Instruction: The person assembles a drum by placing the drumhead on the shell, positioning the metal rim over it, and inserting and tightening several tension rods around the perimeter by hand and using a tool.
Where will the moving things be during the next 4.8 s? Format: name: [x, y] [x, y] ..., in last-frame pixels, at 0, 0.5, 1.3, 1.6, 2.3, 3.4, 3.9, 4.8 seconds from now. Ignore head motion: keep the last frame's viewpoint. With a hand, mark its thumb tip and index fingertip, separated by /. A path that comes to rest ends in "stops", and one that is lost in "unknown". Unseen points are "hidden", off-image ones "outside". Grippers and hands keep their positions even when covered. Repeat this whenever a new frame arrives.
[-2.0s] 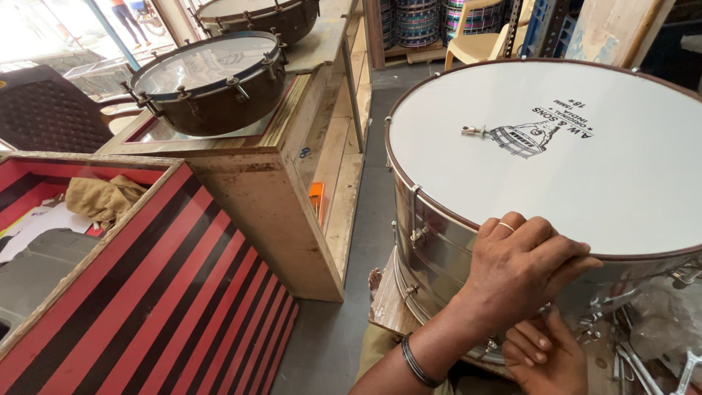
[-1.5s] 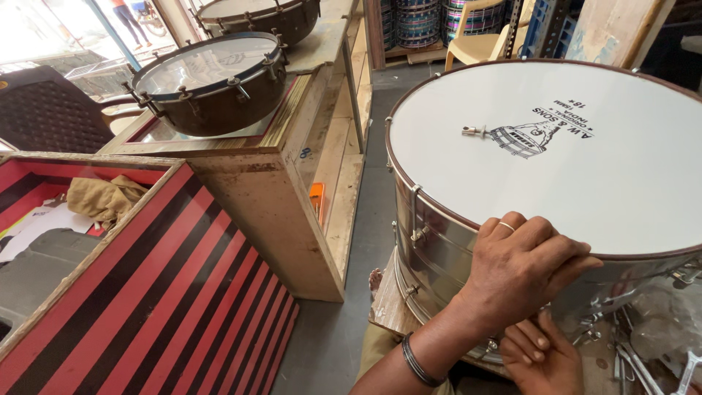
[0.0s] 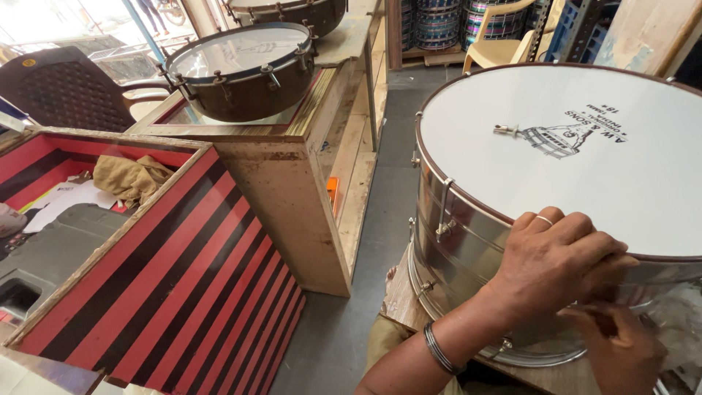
right hand: [566, 317]/[584, 314] [572, 317]/[586, 311] [572, 316]/[605, 316] [574, 315]/[606, 314] [565, 312]/[600, 311] [560, 311]/[613, 303] [562, 317]/[603, 305] [557, 318]/[606, 307]

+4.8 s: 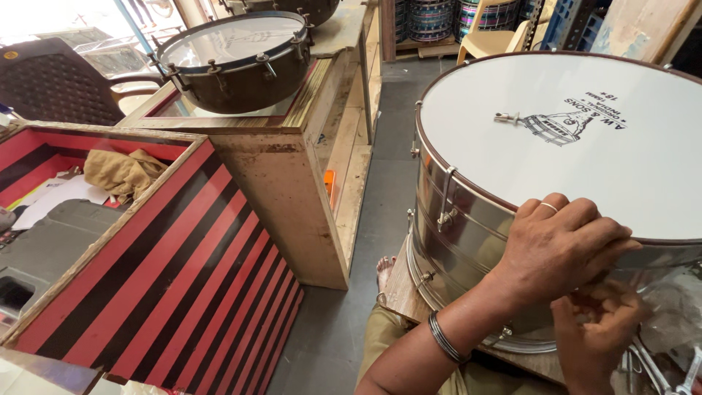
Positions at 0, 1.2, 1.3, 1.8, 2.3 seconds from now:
left hand: [633, 250]/[609, 240] [636, 251]/[615, 240] [636, 251]/[617, 241] [636, 240]/[616, 234] [635, 249]/[626, 241]
right hand: [555, 302]/[604, 290] [567, 303]/[601, 294] [566, 302]/[598, 292] [685, 279]/[696, 283] [521, 119]/[521, 81]

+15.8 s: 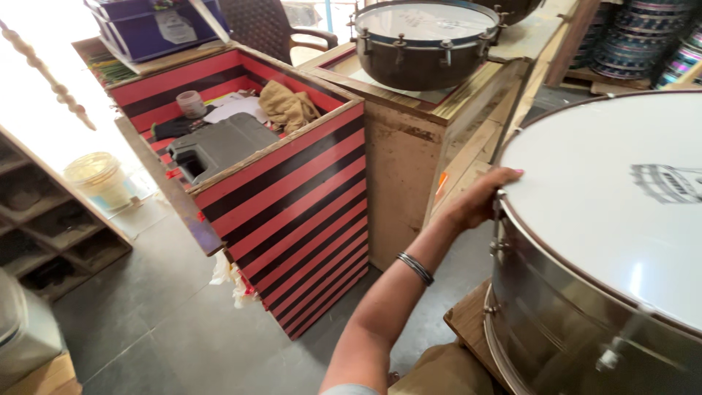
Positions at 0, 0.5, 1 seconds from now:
large steel drum with white head: [614, 241] [647, 253] [666, 257]
left hand: [519, 173]/[520, 181] [474, 165]/[486, 176] [432, 169]/[440, 177]

